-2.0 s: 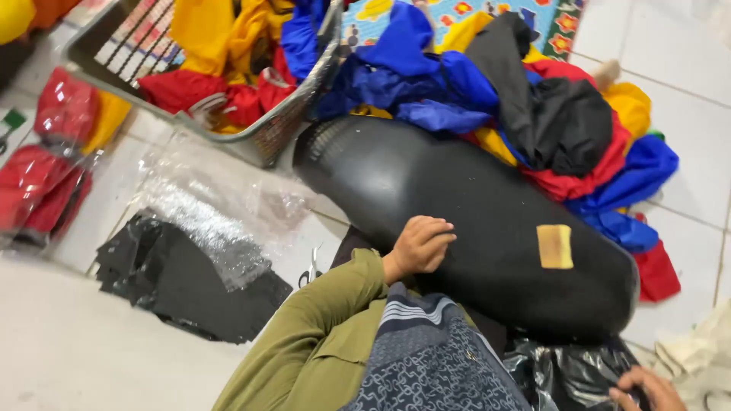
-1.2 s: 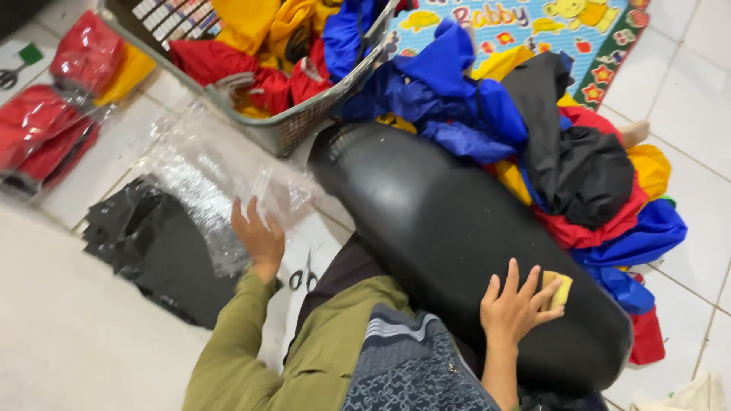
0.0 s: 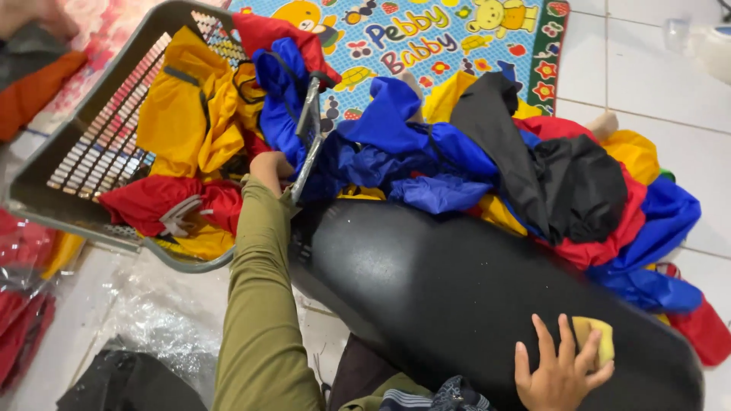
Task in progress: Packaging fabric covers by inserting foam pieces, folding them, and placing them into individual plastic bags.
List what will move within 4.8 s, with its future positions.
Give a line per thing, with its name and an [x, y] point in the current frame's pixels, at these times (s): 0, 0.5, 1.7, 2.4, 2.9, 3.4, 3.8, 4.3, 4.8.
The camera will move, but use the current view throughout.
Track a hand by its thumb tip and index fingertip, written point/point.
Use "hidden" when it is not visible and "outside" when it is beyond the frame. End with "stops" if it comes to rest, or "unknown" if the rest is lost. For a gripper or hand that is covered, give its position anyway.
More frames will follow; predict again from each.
yellow foam piece: [594, 340] [594, 340] [594, 340] [594, 340] [608, 366] [578, 383] outside outside [502, 296]
red cover with black trim: hidden hidden [510, 225] [508, 228] [508, 228] [530, 246] [456, 369] [439, 339] [387, 313]
red cover with grey trim: [243, 193] [243, 193] [329, 202] [409, 157] [417, 167] stops
blue cover with black trim: [282, 100] [269, 101] [603, 208] stops
left hand: [290, 172]/[282, 178] [227, 123]/[222, 115] [287, 211]/[290, 212] [467, 188]/[491, 171] [455, 257]/[447, 241] [461, 309]/[474, 313] outside [283, 333]/[295, 333] [244, 343]/[255, 312]
right hand: [523, 342]/[539, 318] [519, 354]/[537, 329] [524, 360]/[539, 336] [528, 363]/[545, 338] [550, 368]/[589, 356] [579, 389]/[598, 382] [458, 390]/[448, 375] outside [505, 309]/[494, 284]

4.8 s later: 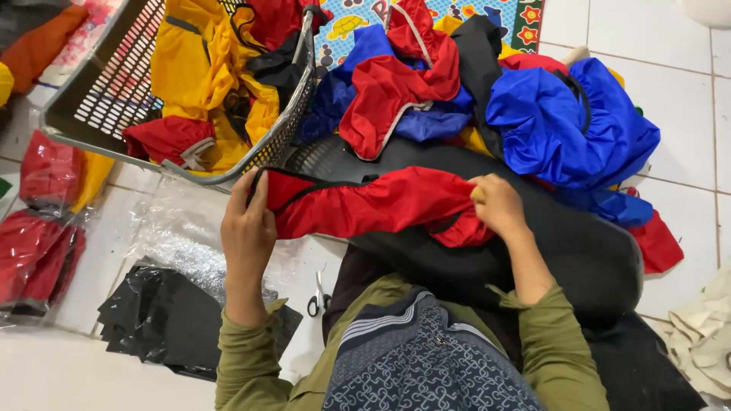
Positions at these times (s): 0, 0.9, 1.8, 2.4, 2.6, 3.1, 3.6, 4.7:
yellow foam piece: [477, 195] hidden hidden hidden hidden outside [666, 363] [570, 259]
red cover with black trim: [377, 205] [455, 229] [440, 224] [523, 158] [480, 226] [536, 177] [459, 210] [449, 207]
left hand: [258, 204]/[266, 174] [326, 200]/[340, 181] [301, 165]/[307, 187] [300, 119]/[286, 109] [322, 186]/[341, 181] [305, 145]/[308, 163] [327, 209]/[329, 208] [516, 296]/[547, 276]
right hand: [479, 202]/[470, 181] [510, 311]/[508, 297] [582, 296]/[595, 306] outside/[730, 263] [674, 302]/[654, 290] outside [677, 367]/[696, 346] [568, 261]/[581, 242]

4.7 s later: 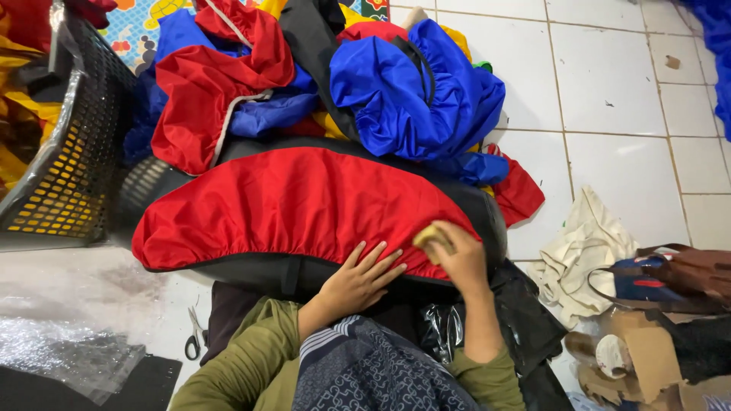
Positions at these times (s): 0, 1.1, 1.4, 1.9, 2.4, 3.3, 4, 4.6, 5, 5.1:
yellow foam piece: [431, 240] [427, 183] [359, 208] [324, 173] [299, 147] [245, 144] [161, 249] [136, 241] [117, 243] [66, 235]
red cover with black trim: [308, 211] [308, 218] [318, 222] [322, 215] [312, 215] [334, 218] [335, 216] [344, 213] [324, 208] [279, 195]
left hand: [386, 291]/[407, 266] [375, 290]/[389, 268] [312, 270]/[312, 244] [307, 268]/[307, 244] [303, 266]/[304, 240] [256, 280]/[250, 253] [248, 285]/[245, 257] [243, 282]/[238, 263] [237, 271]/[212, 263] [238, 266]/[188, 265]
right hand: [429, 243]/[434, 223] [421, 180]/[443, 160] [359, 212]/[354, 188] [328, 179]/[321, 154] [295, 148]/[299, 123] [246, 152]/[244, 128] [164, 252]/[141, 237] [145, 243]/[138, 231] [141, 232]/[97, 228] [85, 211]/outside

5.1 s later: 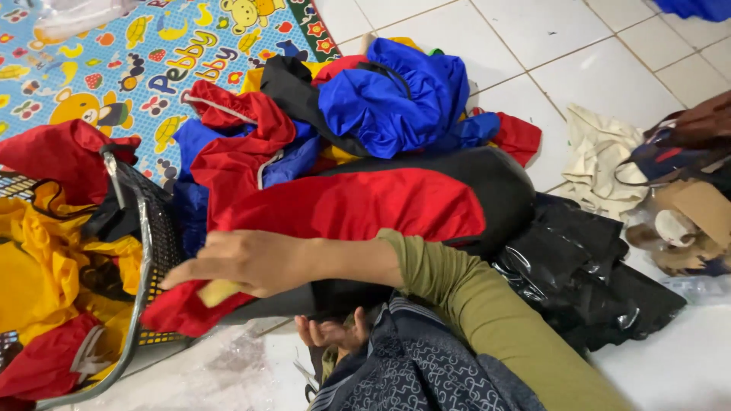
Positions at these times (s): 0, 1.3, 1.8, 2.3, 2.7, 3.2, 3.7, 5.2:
yellow foam piece: [218, 292] [582, 191] [522, 196] [496, 189] [442, 205] [452, 183] [441, 173] [355, 260]
red cover with black trim: [337, 213] [366, 231] [361, 235] [362, 240] [357, 243] [360, 240] [358, 235] [359, 225]
left hand: [328, 288]/[292, 302] [387, 292]/[378, 261] [422, 271]/[424, 247] [409, 264]/[413, 253] [409, 265]/[413, 255] [409, 262]/[410, 255] [401, 268]/[406, 256] [370, 283]/[367, 273]
right hand: [219, 273]/[169, 279] [584, 190]/[592, 176] [523, 198]/[532, 186] [498, 191]/[509, 184] [445, 211]/[451, 194] [455, 188]/[460, 176] [444, 176]/[451, 171] [360, 264]/[360, 252]

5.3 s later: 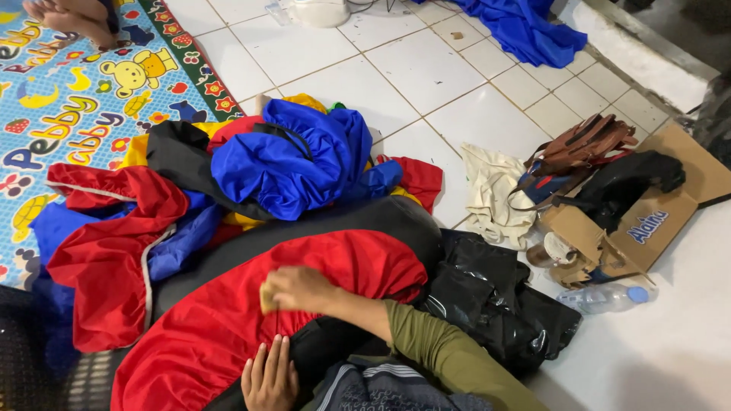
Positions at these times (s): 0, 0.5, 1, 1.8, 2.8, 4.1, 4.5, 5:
yellow foam piece: [267, 297] [267, 267] [267, 262] [254, 291] [213, 377] [356, 247] [439, 298] [397, 300]
red cover with black trim: [263, 306] [260, 312] [263, 306] [268, 310] [274, 299] [265, 306] [277, 300] [256, 313]
left hand: [290, 362]/[285, 339] [289, 362]/[283, 347] [276, 376]/[258, 358] [277, 375]/[258, 355] [277, 372]/[263, 360] [279, 374]/[258, 357] [366, 317]/[380, 297] [370, 327]/[357, 304]
right hand: [275, 300]/[272, 290] [273, 271]/[277, 265] [270, 267]/[280, 264] [261, 290]/[267, 290] [218, 377]/[222, 360] [366, 241]/[354, 233] [418, 281]/[426, 270] [377, 285]/[363, 273]

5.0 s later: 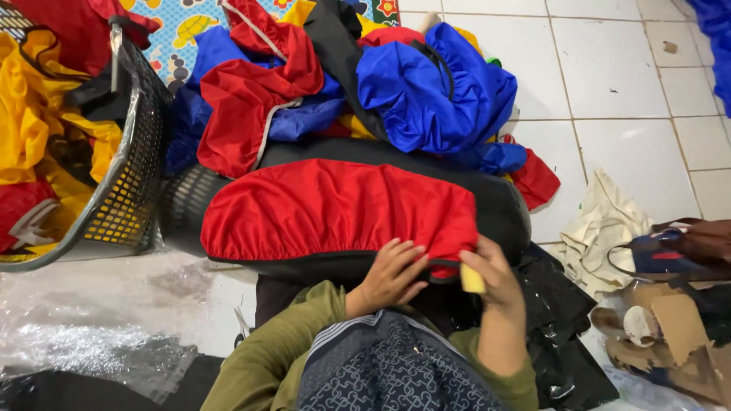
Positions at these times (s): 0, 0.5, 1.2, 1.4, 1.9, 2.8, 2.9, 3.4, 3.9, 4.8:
yellow foam piece: [472, 277] [447, 241] [426, 224] [417, 211] [383, 231] [306, 237] [291, 224] [310, 171] [452, 259] [377, 262]
red cover with black trim: [343, 213] [330, 212] [329, 211] [331, 209] [333, 207] [366, 205] [368, 203] [365, 208] [361, 210] [356, 213]
left hand: [429, 284]/[432, 259] [390, 271]/[399, 250] [384, 266]/[391, 250] [331, 258]/[320, 242] [220, 240]/[208, 243] [366, 257]/[352, 231] [368, 257]/[360, 235] [366, 256]/[357, 231] [361, 253]/[382, 235] [375, 278]/[372, 267]
right hand: [460, 253]/[452, 236] [458, 243]/[450, 219] [428, 224]/[432, 215] [418, 212]/[428, 205] [366, 255]/[383, 220] [304, 246]/[306, 230] [286, 234]/[296, 218] [322, 175]/[320, 165] [438, 251]/[454, 251] [363, 264]/[373, 227]

